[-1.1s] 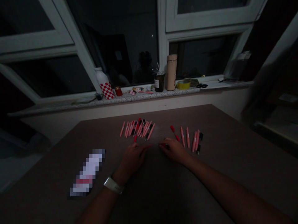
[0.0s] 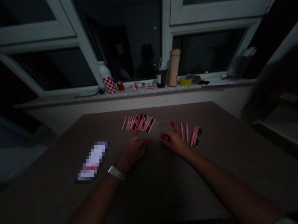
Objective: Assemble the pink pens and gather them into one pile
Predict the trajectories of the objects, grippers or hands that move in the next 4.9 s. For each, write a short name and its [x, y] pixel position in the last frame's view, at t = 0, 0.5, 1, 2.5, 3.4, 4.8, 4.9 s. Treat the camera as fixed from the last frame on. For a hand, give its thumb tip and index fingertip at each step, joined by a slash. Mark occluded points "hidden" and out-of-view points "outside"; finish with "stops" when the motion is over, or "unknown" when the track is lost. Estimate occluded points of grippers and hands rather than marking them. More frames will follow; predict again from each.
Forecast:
clear pen barrel with red grip: [147, 141] [150, 143] [147, 142] [145, 144] [144, 147] hidden hidden
thin red pen refill: hidden hidden [158, 140] [158, 146] stops
left hand: [146, 144]/[148, 141] [149, 146]/[152, 142] [147, 144]/[149, 142] [148, 144]/[148, 143] [139, 135]/[140, 136] [151, 141]/[155, 140] [148, 140]/[152, 140]
right hand: [161, 141]/[163, 138] [161, 143]/[161, 136] [164, 139]/[164, 141] [159, 147]/[164, 149] [135, 167]/[141, 173] [140, 161]/[147, 169] [145, 155]/[151, 163]

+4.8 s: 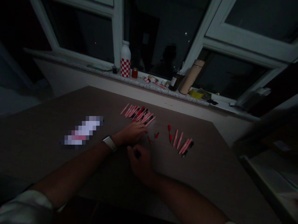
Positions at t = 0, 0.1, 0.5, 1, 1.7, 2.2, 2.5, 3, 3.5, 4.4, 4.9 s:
left hand: [144, 134]/[148, 135] [142, 133]/[145, 134] [137, 138]/[138, 135] [137, 135]/[138, 134] [135, 131]/[138, 130] [135, 133]/[136, 133] [139, 138]/[140, 134] [142, 138]/[141, 137] [144, 138]/[144, 138] [141, 139]/[144, 139] [141, 139]/[144, 139]
right hand: [129, 147]/[132, 157] [136, 144]/[138, 153] [158, 136]/[163, 131] [157, 137]/[157, 135] [157, 137]/[158, 135] [157, 137]/[158, 134] [157, 138]/[157, 135] [156, 137]/[160, 131] [148, 144]/[147, 140] [148, 146]/[146, 145] [151, 145]/[145, 141]

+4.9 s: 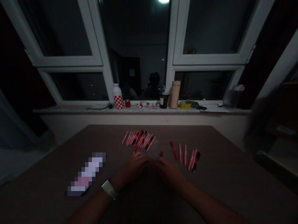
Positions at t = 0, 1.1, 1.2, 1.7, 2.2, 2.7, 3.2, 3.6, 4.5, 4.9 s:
clear pen barrel with red grip: [148, 162] [150, 161] [150, 160] [150, 162] [148, 162] [142, 160] [147, 162] [150, 165] [144, 156] [143, 155]
left hand: [147, 164]/[150, 163] [148, 164]/[152, 163] [148, 164]/[152, 163] [151, 167]/[153, 162] [149, 169]/[151, 160] [142, 162]/[143, 161] [147, 164]/[148, 163] [150, 168]/[151, 167] [143, 155]/[144, 154] [144, 156]/[145, 155]
right hand: [159, 168]/[152, 166] [158, 167]/[153, 163] [158, 167]/[153, 163] [156, 169]/[153, 166] [156, 169]/[154, 167] [158, 164]/[156, 163] [156, 167]/[154, 165] [155, 170]/[154, 167] [165, 154]/[167, 149] [162, 156]/[167, 147]

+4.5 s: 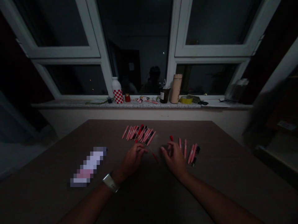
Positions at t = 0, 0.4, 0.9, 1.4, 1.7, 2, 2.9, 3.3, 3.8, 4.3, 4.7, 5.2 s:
clear pen barrel with red grip: [144, 150] [143, 149] [143, 149] [143, 148] [143, 149] [144, 151] [144, 150] [143, 151] [149, 157] [147, 150] [149, 154] [149, 153]
red pen cap: [163, 149] [163, 149] [161, 150] [159, 152] [158, 155] [159, 156] [159, 159] [160, 160] [160, 159] [162, 158] [163, 156] [165, 154]
left hand: [143, 149]/[144, 148] [144, 150]/[145, 149] [145, 150]/[147, 147] [145, 151]/[147, 149] [145, 151]/[148, 149] [146, 153]/[149, 150] [146, 151]/[148, 149] [146, 151]/[148, 149] [149, 157]/[152, 156] [146, 153]/[148, 150] [147, 155]/[149, 154] [147, 155]/[150, 155]
right hand: [164, 148]/[167, 144] [162, 150]/[166, 142] [162, 152]/[161, 150] [159, 154]/[159, 155] [157, 161]/[160, 160] [158, 163]/[158, 161] [160, 160]/[165, 167] [161, 161]/[165, 168] [161, 158]/[168, 165] unknown

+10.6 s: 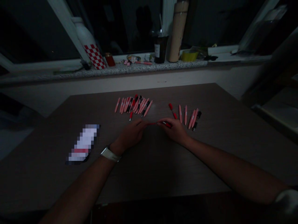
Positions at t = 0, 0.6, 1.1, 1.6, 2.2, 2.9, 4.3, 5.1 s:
red pen cap: [167, 124] [167, 124] [170, 119] [169, 117] [163, 118] [158, 121] [158, 127] [158, 126]
right hand: [159, 125]/[156, 123] [158, 125]/[156, 121] [170, 110]/[165, 118] [172, 108]/[166, 115] [166, 113]/[162, 115] [160, 120]/[159, 118] [155, 128]/[155, 131] [154, 128]/[155, 132]

